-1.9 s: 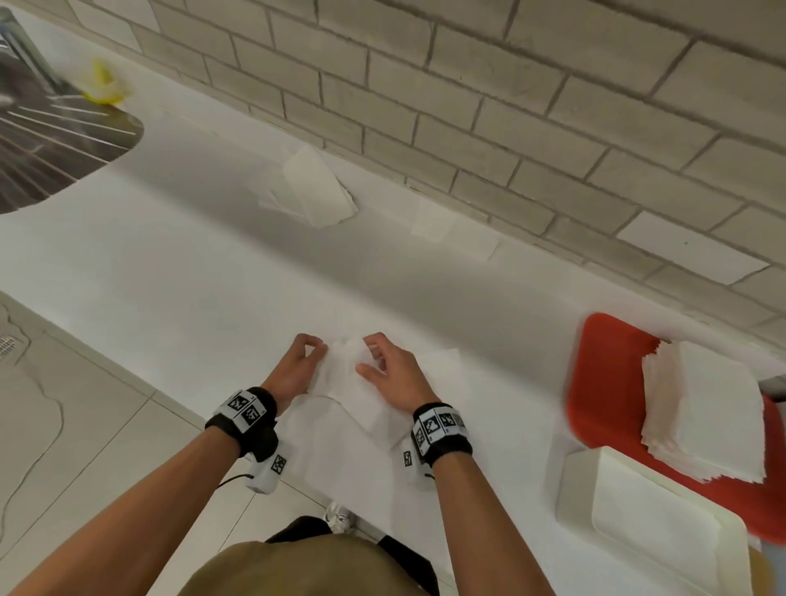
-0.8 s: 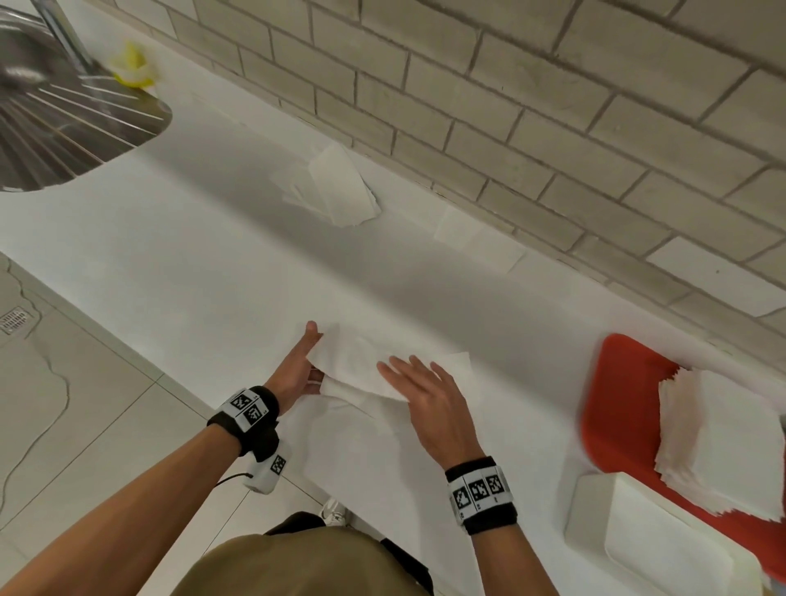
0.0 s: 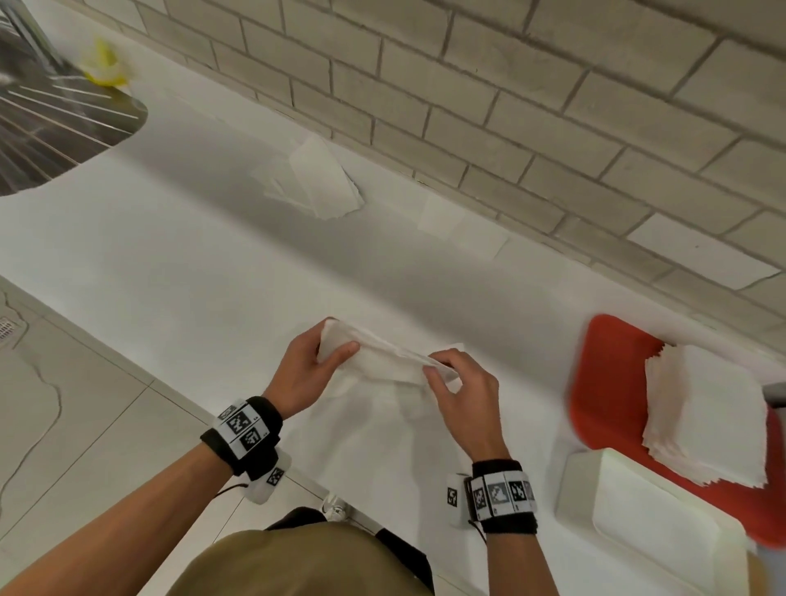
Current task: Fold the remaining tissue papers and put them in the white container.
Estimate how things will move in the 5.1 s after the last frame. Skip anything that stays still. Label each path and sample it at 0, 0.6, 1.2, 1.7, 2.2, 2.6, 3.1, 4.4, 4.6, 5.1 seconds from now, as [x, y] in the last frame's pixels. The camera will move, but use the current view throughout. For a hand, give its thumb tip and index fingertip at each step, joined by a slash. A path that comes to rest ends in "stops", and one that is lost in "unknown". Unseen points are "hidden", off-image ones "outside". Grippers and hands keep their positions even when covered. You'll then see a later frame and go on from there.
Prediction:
folded white tissue bundle: [383, 359] [386, 368] [379, 371] [391, 337] [427, 386] [422, 389] [436, 392] [690, 543] [663, 529] [669, 528]
left hand: [355, 342]/[351, 343] [363, 365]/[367, 353] [346, 370]/[340, 343] [382, 332]/[389, 308] [396, 379]/[386, 351] [391, 389]/[397, 373] [395, 378]/[407, 369] [670, 550]/[677, 526] [619, 499]/[632, 492] [619, 470]/[615, 467]
right hand: [430, 369]/[430, 365] [417, 387]/[417, 353] [402, 372]/[417, 359] [385, 360]/[396, 327] [447, 378]/[461, 353] [439, 410]/[441, 383] [477, 410]/[464, 394] [681, 553]/[694, 521] [691, 571]/[684, 527] [674, 513]/[693, 511]

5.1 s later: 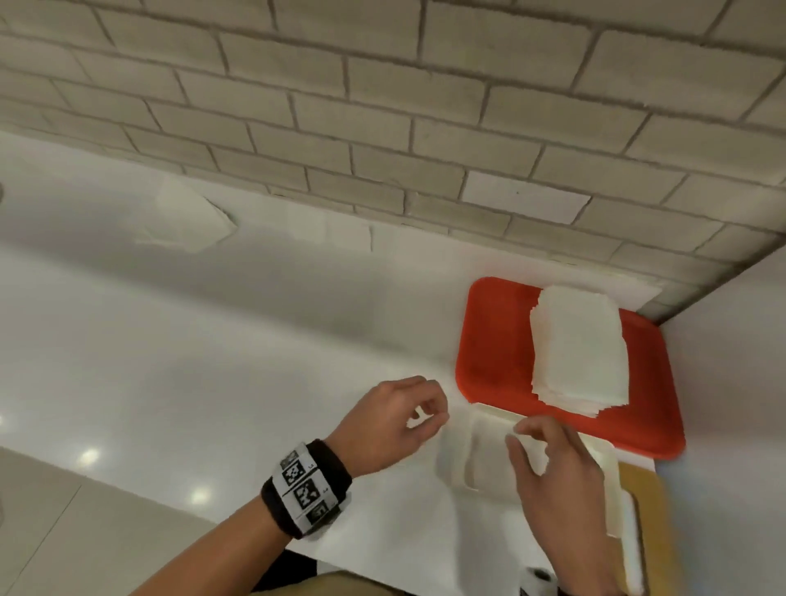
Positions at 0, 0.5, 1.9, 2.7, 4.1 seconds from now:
loose pile of white tissues: [188, 219] [188, 219] [131, 248] [132, 293] outside
flat folded white tissues: [329, 229] [329, 229] [315, 221] [182, 288] [114, 298]
left hand: [444, 417]/[442, 416] [182, 271]/[179, 261] [146, 276]/[148, 258] [171, 307]/[165, 296] [137, 309]/[125, 285]
right hand: [511, 446]/[518, 438] [256, 350]/[251, 347] [332, 243]/[331, 219] [205, 303]/[213, 255] [157, 325]/[165, 311]

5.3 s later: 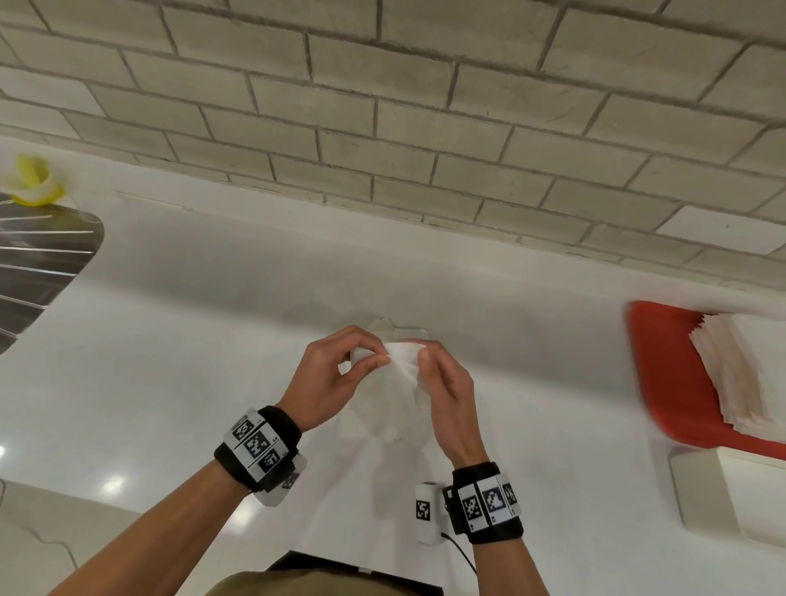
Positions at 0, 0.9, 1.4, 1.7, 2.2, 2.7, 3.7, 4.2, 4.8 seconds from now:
loose pile of white tissues: [388, 403] [388, 403] [387, 353] [390, 341] [410, 343] [437, 324] [509, 351] [417, 366] [421, 372]
flat folded white tissues: [400, 362] [505, 391] [512, 405] [512, 405] [512, 405] [512, 405] [512, 405] [512, 405] [510, 394]
left hand: [383, 358]/[381, 357] [389, 386]/[360, 330] [351, 353]/[344, 348] [363, 343]/[351, 341] [355, 344]/[382, 319] [407, 345]/[399, 321] [439, 349]/[422, 305] [383, 364]/[351, 324] [388, 374]/[378, 347]
right hand: [421, 351]/[407, 348] [431, 366]/[464, 364] [398, 378]/[440, 356] [407, 344]/[429, 341] [431, 346]/[451, 323] [440, 359]/[456, 347] [458, 382]/[496, 358] [522, 431]/[531, 407] [485, 421]/[535, 434]

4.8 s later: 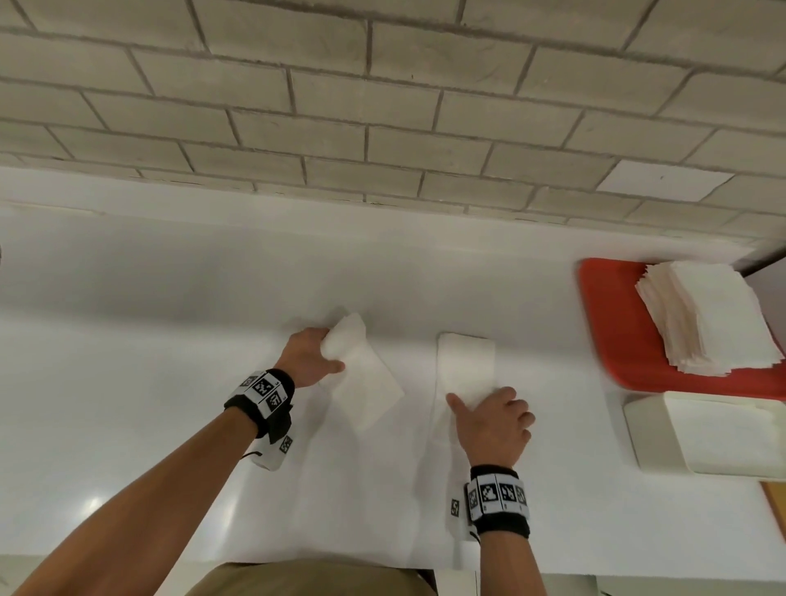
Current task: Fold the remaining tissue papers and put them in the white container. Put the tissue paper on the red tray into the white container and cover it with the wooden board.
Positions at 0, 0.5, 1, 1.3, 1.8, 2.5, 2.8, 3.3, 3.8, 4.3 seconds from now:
loose pile of white tissues: [364, 372] [335, 357] [340, 356] [338, 355] [336, 345] [674, 417] outside outside [751, 448] [763, 448]
flat folded white tissues: [467, 372] [388, 347] [340, 354] [335, 354] [333, 345] [698, 425] outside outside [758, 449] [763, 448]
left hand: [346, 366]/[333, 340] [326, 336]/[308, 309] [304, 350]/[298, 351] [300, 354]/[290, 348] [311, 328]/[352, 346] [599, 383]/[595, 339] [742, 419]/[754, 406] [711, 434]/[708, 417] [692, 440]/[708, 436] [739, 423]/[745, 409]
right hand: [449, 399]/[498, 404] [400, 349]/[407, 312] [372, 346]/[362, 324] [348, 372]/[387, 336] [355, 351]/[365, 312] [704, 430]/[735, 402] outside outside [768, 452]/[731, 415] outside

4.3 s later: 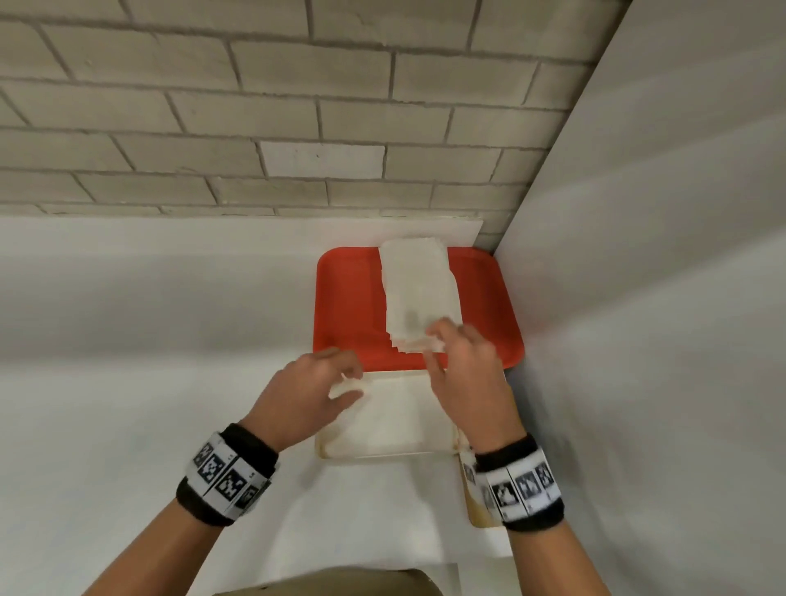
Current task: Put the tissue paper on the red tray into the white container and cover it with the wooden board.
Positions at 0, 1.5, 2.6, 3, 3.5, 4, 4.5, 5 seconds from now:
thick bunch of white tissues: [420, 290] [354, 342] [367, 385] [369, 412] [397, 410] [400, 412] [403, 412] [388, 416]
left hand: [360, 396]/[358, 380] [291, 340]/[280, 305] [305, 365]/[319, 343] [335, 373]/[338, 352] [390, 427]/[391, 408] [363, 422]/[349, 402] [392, 429]/[389, 407] [355, 428]/[351, 404]
right hand: [428, 351]/[427, 330] [396, 401]/[390, 364] [410, 424]/[402, 391] [408, 446]/[391, 411] [407, 435]/[405, 408] [437, 418]/[432, 381] [413, 428]/[405, 389] [430, 410]/[385, 368]

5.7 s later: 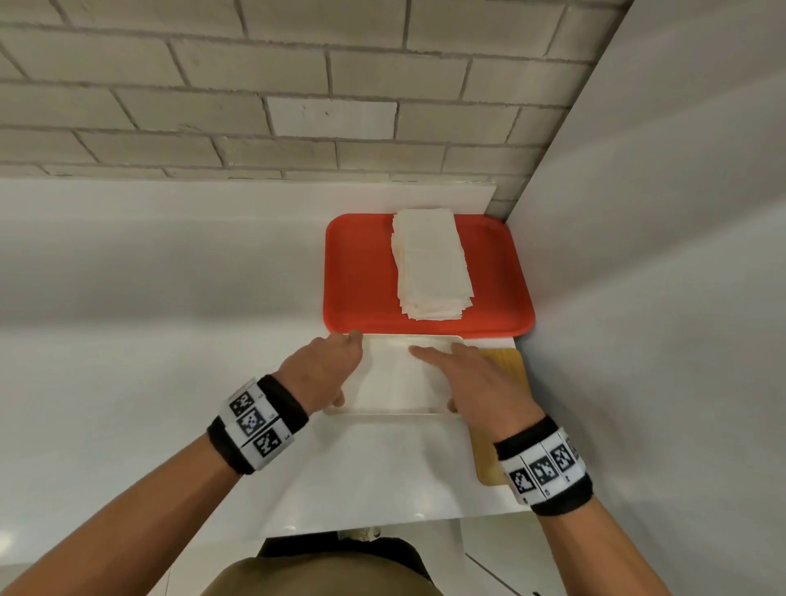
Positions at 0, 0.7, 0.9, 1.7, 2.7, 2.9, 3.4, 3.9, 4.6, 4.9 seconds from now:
thick bunch of white tissues: [393, 377] [415, 380] [415, 380] [415, 380] hidden hidden hidden hidden hidden hidden
thick bunch of white tissues: [431, 262] [431, 262] [431, 262] [422, 257] [389, 354] [384, 368] [388, 376] [403, 375] [401, 383] [400, 385]
left hand: [336, 400]/[345, 347] [355, 403]/[415, 354] [357, 399]/[416, 354] [357, 387]/[416, 353] [318, 305]/[326, 317] [339, 325]/[334, 331] [343, 355]/[349, 330] [370, 346]/[369, 341] [368, 389]/[402, 355] [369, 373]/[421, 352]
right hand: [460, 385]/[415, 341] [445, 348]/[431, 334] [429, 247]/[453, 225] [429, 251]/[442, 239] [418, 358]/[402, 331] [418, 387]/[409, 365] [389, 370]/[410, 362] [437, 350]/[433, 333] [431, 399]/[405, 351] [438, 380]/[411, 366]

